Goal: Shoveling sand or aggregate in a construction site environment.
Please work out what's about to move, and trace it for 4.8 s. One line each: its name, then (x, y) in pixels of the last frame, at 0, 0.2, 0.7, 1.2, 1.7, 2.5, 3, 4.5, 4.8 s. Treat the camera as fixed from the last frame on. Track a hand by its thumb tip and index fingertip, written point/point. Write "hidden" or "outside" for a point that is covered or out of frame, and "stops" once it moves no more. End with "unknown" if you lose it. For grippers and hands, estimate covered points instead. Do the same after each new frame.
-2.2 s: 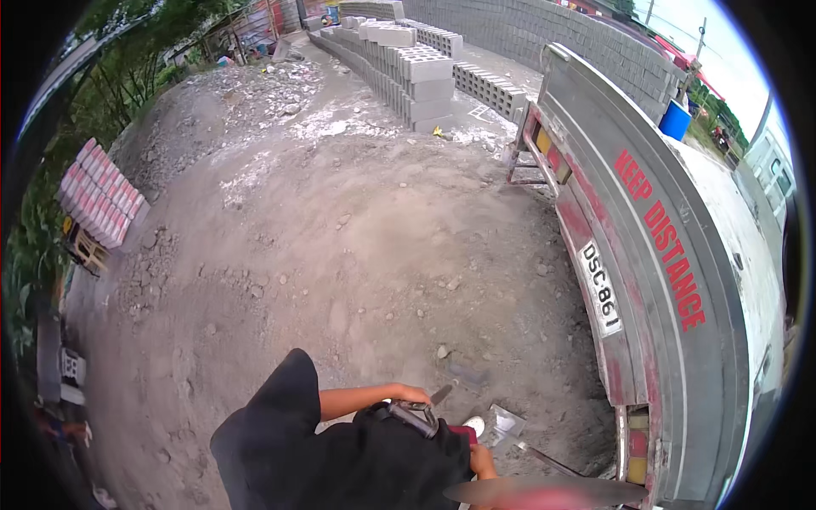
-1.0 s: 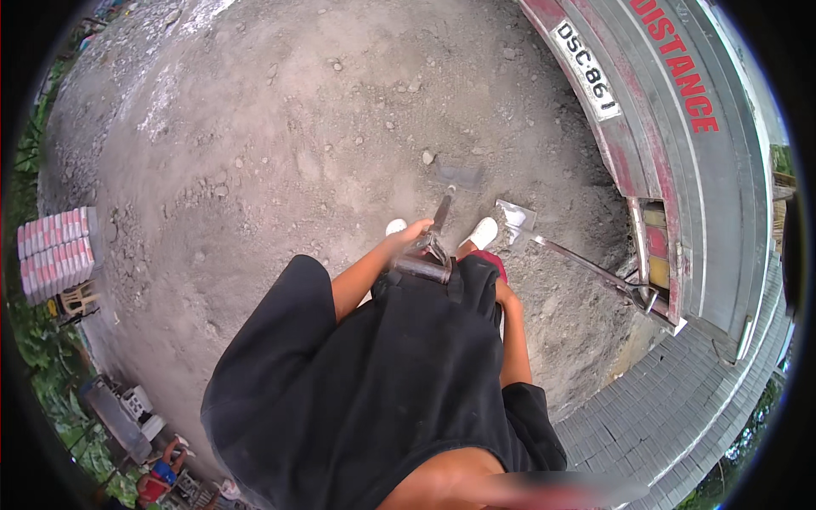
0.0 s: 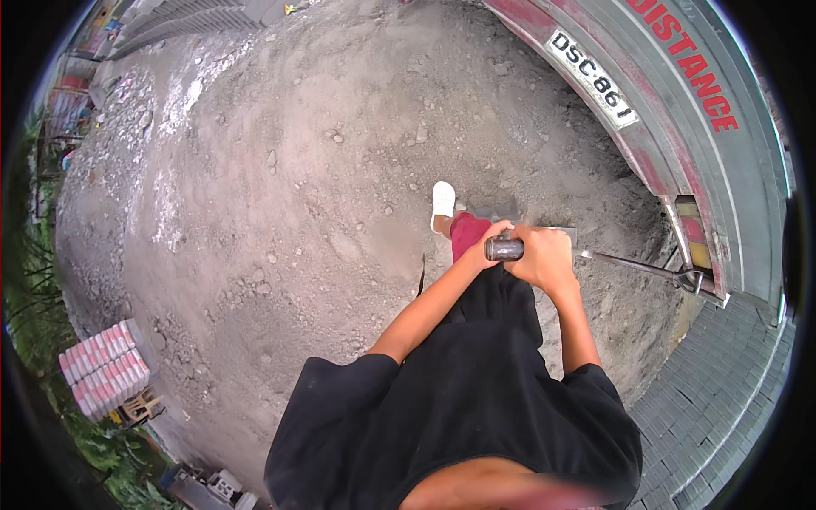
metal shovel with D-handle: (501, 238) (482, 200) (432, 52) outside outside outside (374, 2) (423, 119) (425, 171)
left hand: (511, 224)/(516, 230) (501, 206)/(503, 211) (459, 78)/(460, 85) outside outside (348, 9)/(349, 9) (344, 15)/(344, 18) (427, 105)/(424, 116) (435, 155)/(429, 158)
right hand: (514, 256)/(519, 239) (490, 208)/(495, 192) (421, 42)/(425, 30) outside outside (341, 26)/(348, 22) (359, 8)/(364, 17) (408, 178)/(405, 177) (427, 266)/(424, 270)

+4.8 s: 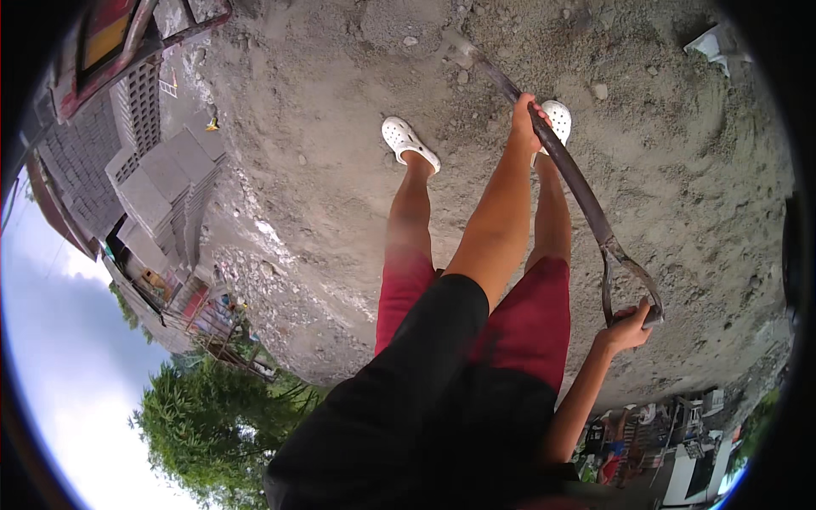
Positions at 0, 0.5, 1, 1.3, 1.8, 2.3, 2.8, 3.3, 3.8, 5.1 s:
metal shovel with D-handle: (551, 143) (528, 120) (289, 354) (345, 397) (348, 259) (394, 194) (421, 125) (262, 146) (182, 109) (226, 133)
left hand: (531, 93)/(530, 104) (516, 107)/(527, 114) (300, 378)/(304, 377) (357, 413)/(362, 409) (342, 245)/(350, 244) (426, 189)/(431, 202) (478, 105)/(486, 124) (332, 139)/(349, 139) (200, 118)/(206, 128) (255, 162)/(265, 171)

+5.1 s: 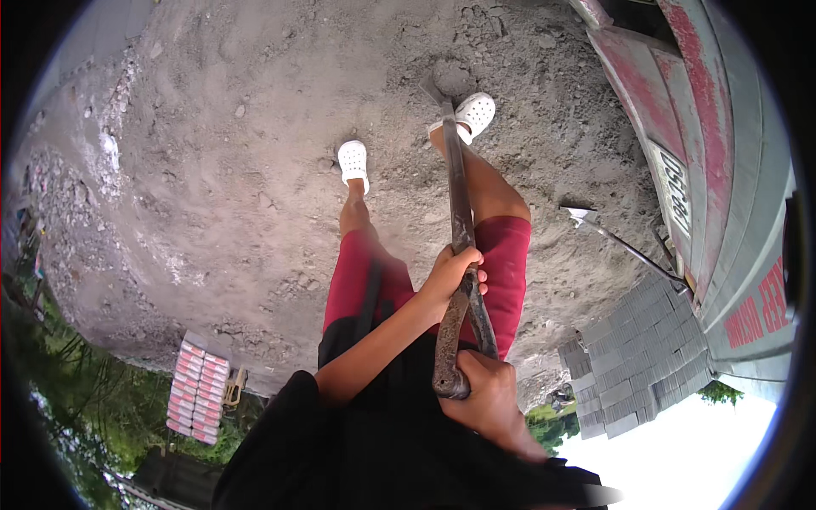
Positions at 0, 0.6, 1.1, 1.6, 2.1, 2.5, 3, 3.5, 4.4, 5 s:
metal shovel with D-handle: (459, 198) (417, 224) (487, 378) (586, 358) (577, 311) (588, 313) (530, 205) (511, 196) (511, 211) (501, 209)
left hand: (480, 249)/(475, 254) (411, 252)/(409, 261) (469, 360)/(489, 349) (572, 327)/(563, 332) (575, 318)/(581, 294) (569, 327)/(585, 324) (482, 244)/(491, 236) (457, 252)/(442, 247) (527, 176)/(521, 179) (509, 227)/(507, 228)
right hand: (445, 384)/(456, 367) (367, 342)/(369, 332) (460, 436)/(469, 423) (541, 423)/(553, 412) (538, 334)/(545, 318) (536, 336)/(543, 325) (457, 262)/(460, 259) (447, 293)/(459, 278) (498, 284)/(495, 288) (636, 230)/(632, 239)

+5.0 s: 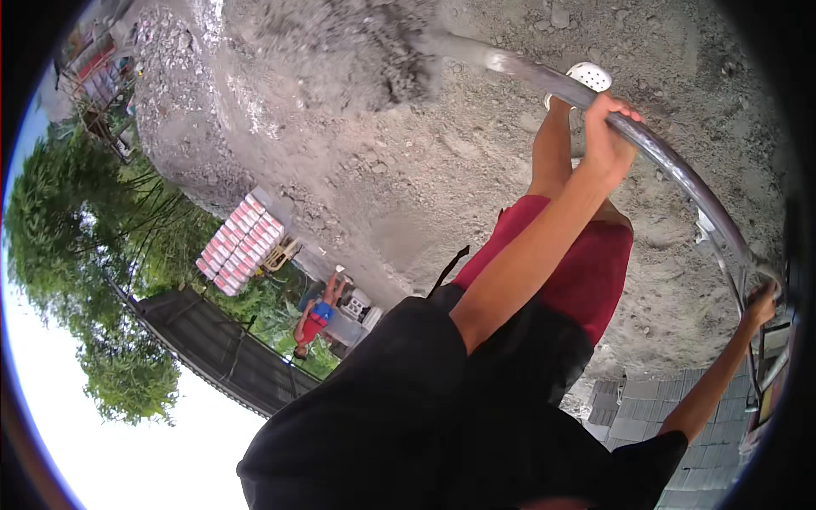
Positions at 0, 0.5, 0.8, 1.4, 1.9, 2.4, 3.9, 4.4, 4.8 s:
metal shovel with D-handle: (593, 105) (325, 278) (555, 142) (702, 298) (703, 355) (710, 332) hidden (765, 307) (761, 311)
left hand: (595, 100)/(591, 104) (276, 275)/(284, 265) (558, 132)/(561, 144) (710, 271)/(704, 273) (705, 325)/(702, 325) (712, 298)/(709, 298) (731, 426)/(731, 424) (748, 333)/(747, 326) (746, 315)/(743, 314)
right hand: (759, 260)/(750, 270) (436, 302)/(449, 299) (725, 300)/(717, 309) (635, 449)/(648, 439) (621, 486)/(628, 476) (636, 454)/(643, 444) (695, 439)/(712, 433) (720, 326)/(730, 317) (720, 326)/(728, 317)

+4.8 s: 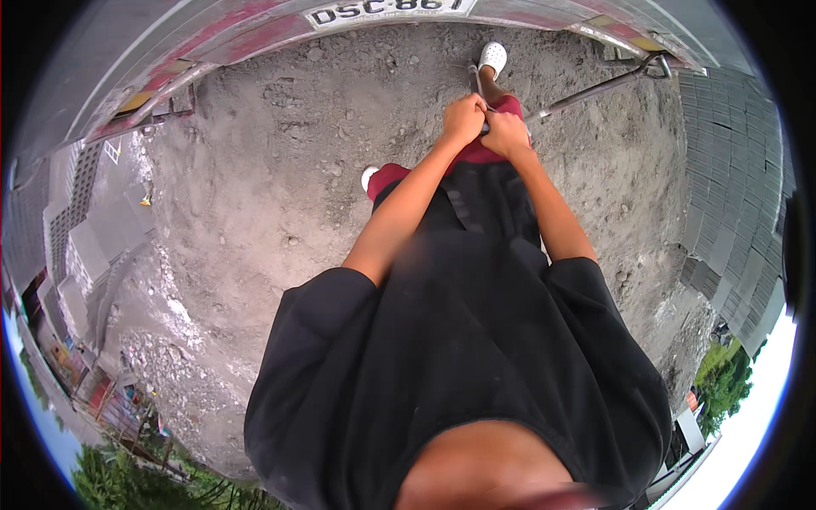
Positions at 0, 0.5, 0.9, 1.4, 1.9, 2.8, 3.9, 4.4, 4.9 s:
metal shovel with D-handle: (477, 87) (481, 88) (478, 112) (496, 140) (504, 159) (507, 196) (378, 321) (407, 331) (470, 246)
left hand: (475, 106)/(480, 107) (491, 118)/(483, 108) (465, 151)/(447, 141) (481, 185)/(473, 190) (492, 143)/(486, 146) (512, 188)/(510, 192) (373, 342)/(375, 339) (411, 317)/(416, 316) (488, 223)/(490, 225)
right hand: (485, 134)/(485, 123) (496, 143)/(499, 135) (474, 183)/(475, 175) (499, 222)/(498, 215) (523, 250)/(522, 243) (561, 286)/(560, 288) unknown

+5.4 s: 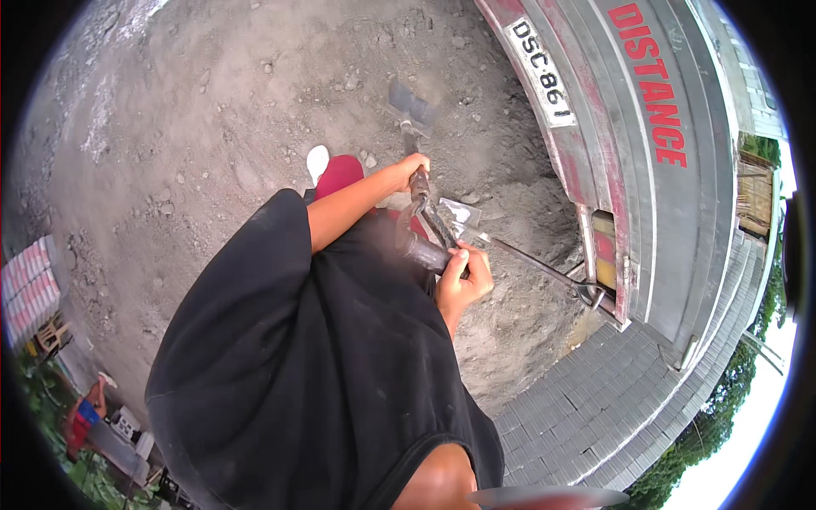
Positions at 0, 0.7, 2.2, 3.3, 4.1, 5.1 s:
metal shovel with D-handle: (418, 178) (370, 32) (371, 4) (385, 115) (421, 199) (345, 116)
left hand: (428, 167)/(425, 172) (381, 40)/(391, 41) (348, 8)/(357, 1) (350, 157)/(344, 146) (428, 223)/(422, 229) (341, 105)/(346, 109)
right hand: (459, 247)/(454, 248) (385, 72)/(399, 61) (343, 41)/(347, 33) (356, 192)/(357, 179) (438, 300)/(440, 306) (498, 87)/(502, 96)

